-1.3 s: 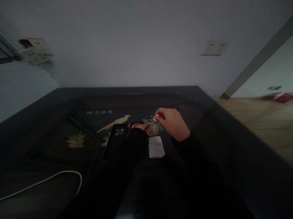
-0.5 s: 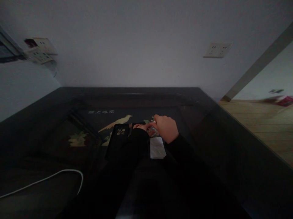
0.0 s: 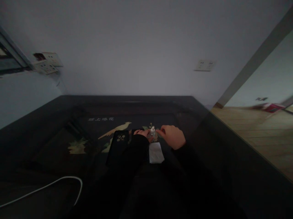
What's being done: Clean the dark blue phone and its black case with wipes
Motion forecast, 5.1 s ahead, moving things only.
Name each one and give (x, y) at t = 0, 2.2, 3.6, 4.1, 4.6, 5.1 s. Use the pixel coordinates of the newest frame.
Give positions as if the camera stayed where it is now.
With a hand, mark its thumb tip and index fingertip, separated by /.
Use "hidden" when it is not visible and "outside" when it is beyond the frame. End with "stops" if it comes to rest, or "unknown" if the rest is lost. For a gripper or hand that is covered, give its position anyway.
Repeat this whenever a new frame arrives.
black phone case: (118, 148) (133, 169) hidden (131, 173) stops
white wipe: (156, 153) (132, 175) (145, 155) (137, 155) (137, 154) (135, 160)
left hand: (153, 138)/(150, 132) (122, 165)/(131, 156) unknown
right hand: (157, 131)/(162, 134) (130, 179)/(121, 175) (136, 159)/(137, 160) (124, 160)/(126, 157) (123, 160)/(127, 154) (121, 164)/(125, 158)

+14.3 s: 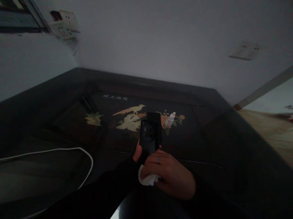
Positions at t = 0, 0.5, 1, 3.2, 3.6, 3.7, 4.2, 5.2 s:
black phone case: (146, 149) (144, 151) (145, 157) (143, 153) (145, 155) (145, 156) (147, 156) (145, 152)
white wipe: (148, 176) (160, 151) (155, 133) (157, 148) (156, 135) (155, 133) (156, 130) (161, 161)
right hand: (152, 175)/(144, 180) (159, 154)/(154, 152) (152, 134)/(151, 134) (155, 150)/(153, 149) (153, 136)/(153, 135) (152, 133)/(151, 132) (154, 132)/(152, 131) (160, 161)/(157, 158)

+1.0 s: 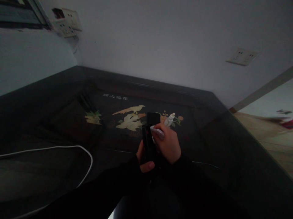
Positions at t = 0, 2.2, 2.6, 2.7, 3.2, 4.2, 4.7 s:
white wipe: (157, 132) (159, 146) (158, 134) (157, 132) (158, 129) (162, 159) (161, 147)
left hand: (153, 163)/(151, 137) (149, 157)/(149, 137) unknown
right hand: (154, 133)/(153, 133) (156, 148)/(154, 147) (155, 135)/(154, 134) (154, 131)/(153, 131) (155, 131)/(154, 130) (161, 159)/(158, 156) (158, 148)/(156, 146)

